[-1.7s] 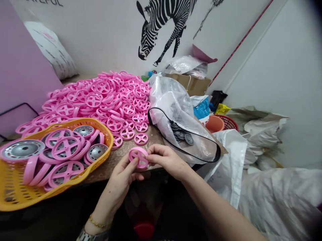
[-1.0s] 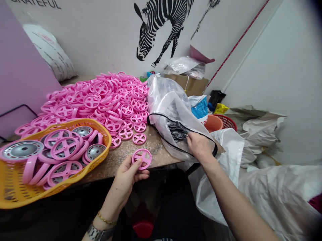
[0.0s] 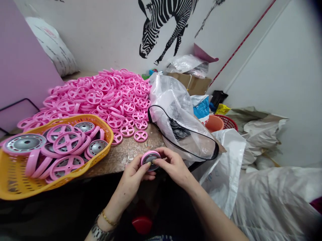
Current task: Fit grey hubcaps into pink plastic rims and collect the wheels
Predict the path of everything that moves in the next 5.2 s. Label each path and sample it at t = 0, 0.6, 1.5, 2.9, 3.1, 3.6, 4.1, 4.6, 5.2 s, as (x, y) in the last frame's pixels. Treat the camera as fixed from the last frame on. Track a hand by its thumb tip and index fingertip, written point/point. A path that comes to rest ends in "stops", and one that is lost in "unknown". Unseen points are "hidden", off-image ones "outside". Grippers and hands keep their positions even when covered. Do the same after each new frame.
pink plastic rim: (150, 159) (152, 160) (142, 156) hidden hidden hidden hidden hidden hidden
grey hubcap: (150, 161) (152, 162) (142, 157) hidden hidden hidden hidden hidden hidden
pink plastic rim: (141, 136) (141, 136) (141, 136) (141, 156) (142, 158) (144, 160) (145, 159) (148, 160) (150, 161)
grey hubcap: hidden hidden hidden hidden hidden hidden (182, 133) (159, 152) (152, 162)
left hand: (153, 163)/(152, 156) (154, 164)/(155, 157) (145, 161)/(140, 147) (143, 156)/(139, 160) (143, 156)/(140, 160) (146, 158)/(143, 162) (146, 157)/(143, 161) (149, 157)/(147, 161) (152, 161)/(150, 160)
right hand: (154, 161)/(153, 155) (154, 159)/(154, 161) (143, 154)/(142, 152) (180, 137)/(178, 134) (183, 137)/(182, 135) (187, 132)/(185, 131) (189, 132)/(189, 134) (170, 151)/(167, 152) (159, 159)/(160, 159)

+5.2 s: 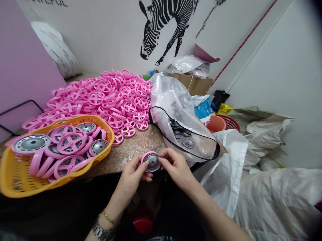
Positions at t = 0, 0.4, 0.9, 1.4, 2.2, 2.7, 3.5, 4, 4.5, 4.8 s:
pink plastic rim: (150, 161) (154, 162) (154, 163) (149, 160) (106, 163) (73, 165) stops
pink plastic rim: (128, 131) (128, 131) (128, 131) (128, 131) (126, 132) (130, 138) (142, 162) (144, 163) (148, 157) (154, 157)
left hand: (153, 161)/(151, 160) (155, 165)/(157, 161) (155, 167)/(157, 162) (149, 166)/(148, 152) (76, 140)/(42, 125) (130, 155)/(124, 146) (147, 157)/(150, 156) (151, 159)/(145, 158) (155, 161)/(147, 156) (158, 159)/(152, 158)
right hand: (159, 159)/(160, 160) (157, 163)/(156, 162) (156, 161)/(157, 164) (150, 164)/(150, 160) (130, 139)/(129, 136) (132, 139)/(131, 141) (145, 165)/(141, 170) (186, 142)/(187, 139) (192, 136)/(190, 135) (187, 142)/(185, 146)

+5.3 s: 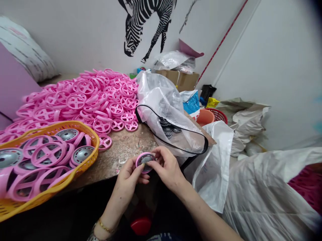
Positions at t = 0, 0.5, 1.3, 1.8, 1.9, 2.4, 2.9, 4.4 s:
pink plastic rim: (145, 162) (148, 166) (148, 165) (98, 148) (50, 144) (6, 176) stops
grey hubcap: (146, 161) (149, 169) (148, 167) (100, 148) (54, 144) (11, 176) stops
pink plastic rim: (131, 125) (131, 125) (131, 125) (131, 125) (131, 125) (129, 129) (133, 160) (147, 168)
left hand: (147, 164)/(144, 161) (146, 167)/(149, 167) (147, 172)/(148, 162) (102, 154)/(92, 143) (61, 148)/(40, 138) (114, 157)/(110, 149) (134, 159)/(133, 160) (146, 166)/(146, 166)
right hand: (150, 162)/(151, 155) (149, 168)/(148, 167) (145, 165)/(147, 168) (137, 139)/(132, 147) (132, 139)/(131, 141) (130, 133)/(131, 134) (139, 162)/(140, 163) (155, 164)/(147, 162)

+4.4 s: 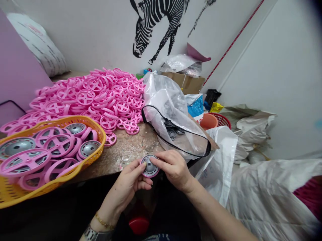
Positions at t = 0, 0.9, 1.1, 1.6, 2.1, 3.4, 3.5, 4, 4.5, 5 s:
pink plastic rim: (150, 167) (152, 164) (151, 162) (143, 159) (61, 136) (49, 152) stops
grey hubcap: (149, 165) (151, 167) (150, 164) (143, 160) (62, 135) (49, 153) stops
pink plastic rim: (130, 125) (130, 125) (130, 125) (130, 125) (130, 125) (138, 160) (138, 160) (139, 160) (143, 160) (143, 162)
grey hubcap: hidden hidden hidden hidden hidden hidden hidden (172, 128) (156, 150) (144, 162)
left hand: (150, 164)/(149, 164) (153, 168)/(155, 164) (154, 170)/(151, 156) (145, 167)/(139, 151) (79, 140)/(47, 127) (140, 157)/(139, 159) (141, 157)/(139, 159) (142, 158)/(140, 159) (146, 160)/(143, 154) (146, 163)/(145, 157)
right hand: (159, 163)/(150, 160) (153, 164)/(152, 166) (152, 160)/(151, 162) (145, 163)/(142, 156) (134, 139)/(131, 135) (170, 135)/(167, 134) (172, 134)/(169, 131) (175, 130)/(173, 131) (161, 148)/(165, 149) (148, 161)/(151, 160)

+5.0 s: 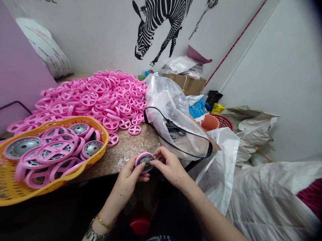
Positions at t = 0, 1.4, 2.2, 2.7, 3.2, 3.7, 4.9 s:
pink plastic rim: (145, 162) (143, 161) (58, 138) (39, 136) stops
grey hubcap: (146, 162) (142, 161) (85, 148) (39, 138) stops
pink plastic rim: (135, 130) (135, 130) (134, 130) (132, 141) (140, 162) (141, 163) (150, 164)
grey hubcap: hidden hidden hidden hidden hidden (173, 131) (150, 166)
left hand: (148, 163)/(147, 157) (145, 166)/(141, 150) (58, 136)/(44, 128) (125, 151)/(125, 149) (141, 159)/(140, 159) (143, 161)/(141, 161) (152, 167)/(153, 161)
right hand: (150, 162)/(152, 160) (144, 163)/(144, 161) (136, 135)/(135, 134) (133, 147)/(134, 147) (170, 140)/(166, 137) (177, 131)/(175, 133) (152, 164)/(151, 162)

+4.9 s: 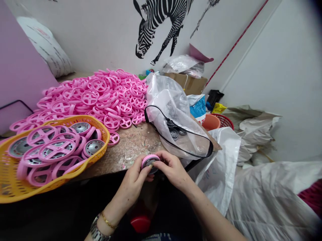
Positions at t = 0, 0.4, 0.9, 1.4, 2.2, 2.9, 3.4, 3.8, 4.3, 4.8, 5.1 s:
pink plastic rim: (150, 163) (152, 165) (149, 163) (129, 155) (79, 125) stops
grey hubcap: (150, 165) (152, 168) (149, 164) (130, 156) (103, 140) (80, 126) stops
pink plastic rim: (113, 139) (113, 139) (113, 139) (113, 139) (112, 141) (126, 142) (136, 160) (141, 162) (142, 162) (147, 160) (146, 160)
grey hubcap: hidden hidden hidden hidden hidden hidden hidden hidden (175, 133) (156, 155) (147, 160)
left hand: (152, 166)/(154, 160) (153, 167)/(154, 167) (152, 167)/(152, 159) (134, 158)/(125, 144) (120, 157)/(117, 150) (124, 158)/(118, 153) (135, 158)/(133, 160) (142, 159)/(138, 163) (142, 160)/(138, 164) (149, 159)/(145, 161) (148, 162)/(146, 160)
right hand: (153, 163)/(151, 161) (154, 164)/(155, 167) (151, 164)/(151, 163) (136, 148)/(134, 151) (112, 143)/(114, 143) (125, 146)/(126, 147) (148, 153)/(149, 154) (174, 133)/(175, 133) (176, 133)/(178, 132) (158, 153)/(161, 153) (150, 161)/(152, 154)

